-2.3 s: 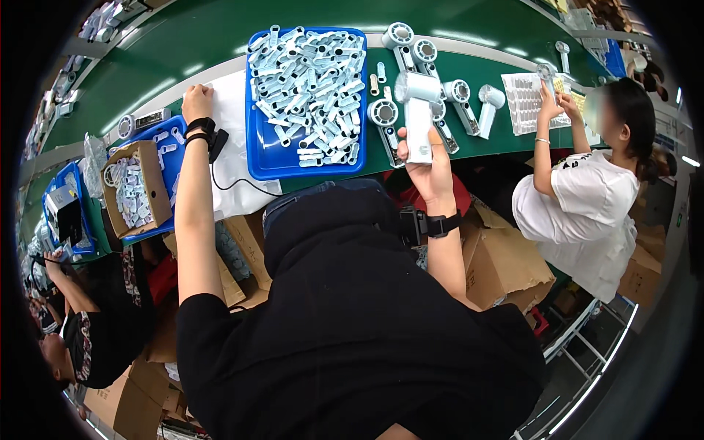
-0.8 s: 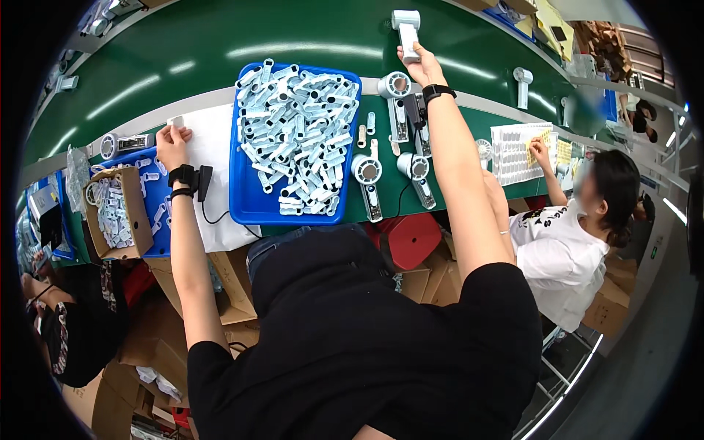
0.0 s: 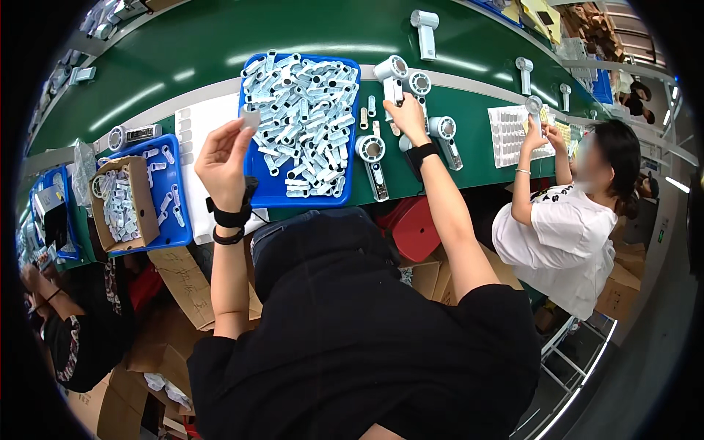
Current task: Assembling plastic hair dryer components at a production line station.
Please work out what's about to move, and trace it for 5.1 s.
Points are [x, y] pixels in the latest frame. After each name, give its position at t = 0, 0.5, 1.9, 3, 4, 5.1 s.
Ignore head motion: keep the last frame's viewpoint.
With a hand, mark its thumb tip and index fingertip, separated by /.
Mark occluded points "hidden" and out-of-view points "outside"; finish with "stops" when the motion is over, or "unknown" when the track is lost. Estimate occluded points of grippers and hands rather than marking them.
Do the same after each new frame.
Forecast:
pale blue handheld dryer body: [393, 79] [387, 155] [466, 113] [517, 148] stops
pale blue handheld dryer body: [419, 90] [419, 90] [419, 90] [440, 101] [370, 158] [371, 156]
small grey sticker: [251, 118] [334, 171] [303, 174] [304, 177] [358, 181] [361, 181]
left hand: [242, 132]/[236, 119] [321, 174]/[318, 155] [294, 181]/[290, 175] [297, 183]/[292, 176] [350, 187]/[348, 179] [356, 184]/[350, 179]
right hand: [388, 102]/[404, 93] [406, 144]/[371, 121] [463, 116]/[460, 113] [438, 103]/[425, 98] [404, 158]/[365, 137] [404, 155]/[361, 138]

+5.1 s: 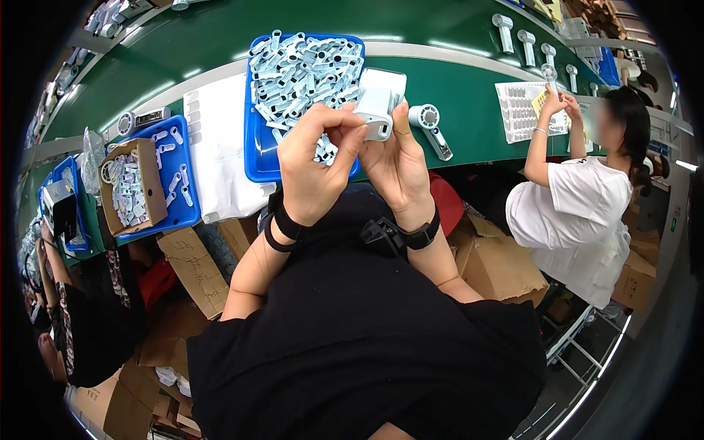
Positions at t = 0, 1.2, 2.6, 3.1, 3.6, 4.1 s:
pale blue handheld dryer body: [377, 103] [371, 104] [470, 110] [465, 121] stops
left hand: [363, 130]/[356, 122] [358, 130]/[346, 94] [227, 154]/[225, 146] [235, 161]/[240, 149] [235, 158]/[240, 146] [232, 146]/[230, 139]
right hand: [411, 104]/[367, 92] [402, 106]/[357, 95] [459, 113]/[463, 110] [457, 130]/[476, 125] [441, 129]/[427, 129] [432, 126]/[413, 123]

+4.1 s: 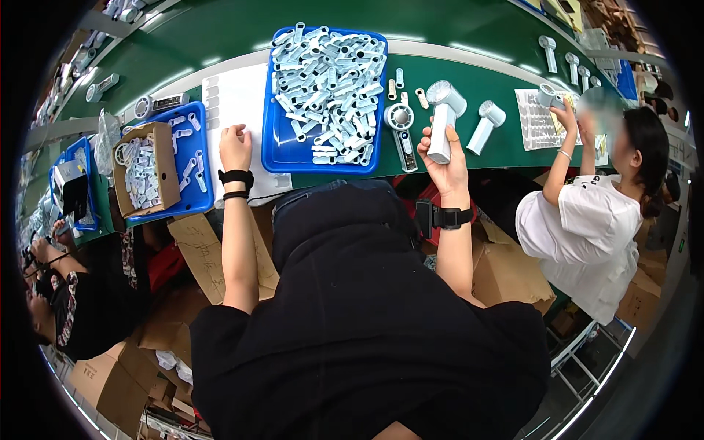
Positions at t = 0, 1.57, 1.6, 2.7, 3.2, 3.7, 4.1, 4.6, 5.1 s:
pale blue handheld dryer body: hidden outside outside [426, 95] [387, 119] [382, 116] [380, 111] [383, 112] [368, 133]
pale blue plastic handle cover: hidden hidden hidden [316, 74] [345, 124] [355, 128] [358, 132] [364, 133] [366, 157]
left hand: [249, 135]/[246, 128] [286, 77]/[283, 66] [286, 79]/[283, 68] [313, 84]/[319, 58] [345, 129]/[354, 108] [353, 137]/[354, 112] [352, 134]/[350, 112] [359, 135]/[354, 117] [368, 154]/[373, 100]
right hand: [451, 127]/[432, 122] [430, 0]/outside outside [442, 108]/[399, 94] [366, 158]/[372, 124] [347, 162]/[373, 107] [340, 162]/[382, 104] [355, 148]/[388, 108] [355, 185]/[354, 134]

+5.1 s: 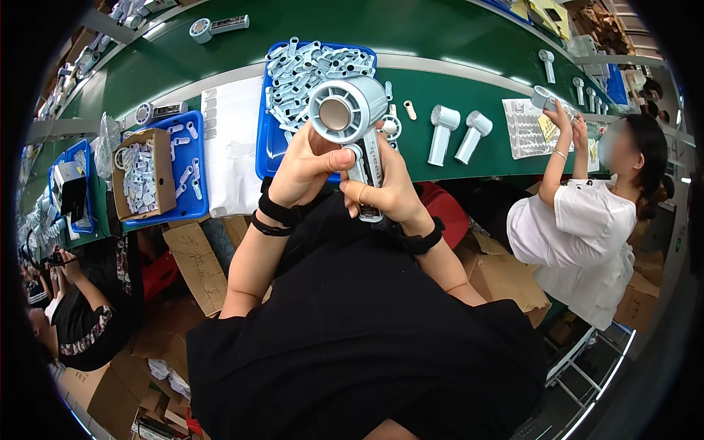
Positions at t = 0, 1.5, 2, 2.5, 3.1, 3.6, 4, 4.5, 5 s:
pale blue handheld dryer body: [356, 139] [300, 109] [309, 105] [320, 102] [420, 94] [476, 127] [469, 123] stops
pale blue handheld dryer body: [217, 26] [217, 26] [217, 26] [217, 26] [217, 26] [217, 26] [217, 26] outside [381, 75]
pale blue plastic handle cover: [354, 161] [313, 132] [322, 126] [335, 124] [426, 110] [475, 134] [473, 133] stops
pale blue plastic handle cover: hidden hidden hidden hidden hidden [288, 149] [267, 144] [281, 88] [339, 82]
left hand: [355, 157]/[361, 108] [306, 122]/[273, 85] [315, 121]/[284, 83] [307, 113]/[279, 77] [298, 155]/[288, 137] [291, 153]/[286, 143] [277, 140]/[274, 130] [286, 97]/[273, 76] [338, 94]/[334, 71]
right hand: [344, 188]/[344, 141] [319, 150]/[326, 98] [324, 148]/[335, 95] [339, 137]/[343, 94] [415, 128]/[417, 114] [470, 138]/[478, 136] [414, 46]/[424, 26] [387, 32]/[391, 21] [369, 105]/[367, 88]

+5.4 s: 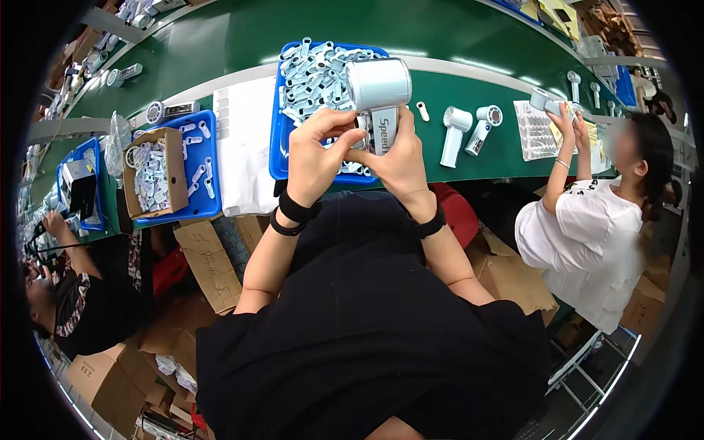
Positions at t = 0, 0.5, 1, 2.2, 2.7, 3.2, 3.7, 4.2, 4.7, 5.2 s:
pale blue handheld dryer body: [380, 107] [389, 121] [386, 125] [426, 139] [395, 132] [391, 131] [464, 136] [483, 140] [541, 109] [541, 109]
pale blue handheld dryer body: [124, 75] [124, 75] [124, 75] [124, 75] [124, 75] [124, 75] [124, 75] [124, 75] [124, 75] [219, 11]
pale blue plastic handle cover: [362, 128] [364, 135] [364, 141] [433, 148] [407, 145] [401, 143] [466, 142] [481, 144] hidden hidden
left hand: [357, 131]/[356, 113] [362, 131]/[360, 105] [369, 134]/[360, 98] [256, 136]/[252, 129] [230, 125]/[229, 126] [228, 124]/[229, 127] [228, 121]/[230, 123] [225, 122]/[226, 124] [226, 122]/[227, 122] [285, 107]/[282, 95]
right hand: [342, 153]/[382, 103] [354, 149]/[379, 110] [354, 158]/[359, 119] [421, 149]/[413, 150] [397, 147]/[393, 149] [390, 148]/[388, 147] [459, 136]/[452, 134] [473, 143]/[477, 142] [478, 112]/[494, 110] [284, 37]/[283, 19]

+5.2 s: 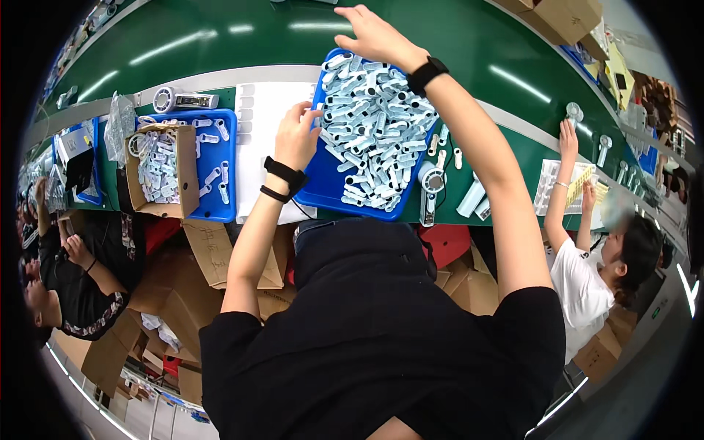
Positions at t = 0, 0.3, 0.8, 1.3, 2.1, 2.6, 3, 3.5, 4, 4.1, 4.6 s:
pale blue handheld dryer body: [281, 13] outside [337, 6] [396, 286] [398, 343] [396, 346] [398, 345] [398, 335] stops
pale blue plastic handle cover: [319, 112] [318, 115] [314, 120] [367, 171] [379, 226] [384, 243] [386, 247] stops
left hand: [320, 124]/[319, 111] [323, 123]/[320, 108] [320, 122]/[313, 115] [365, 180]/[363, 156] [376, 227]/[375, 215] [383, 241]/[392, 207] [391, 246]/[389, 204] [255, 144]/[249, 138] [249, 135]/[244, 130] [248, 133]/[242, 129] [246, 119]/[245, 117]
right hand: [336, 41]/[338, 14] [317, 12]/outside [355, 38]/[348, 33] [381, 217]/[385, 165] [362, 241]/[411, 202] [371, 258]/[385, 213] [375, 261]/[382, 221] [379, 268]/[382, 231] stops

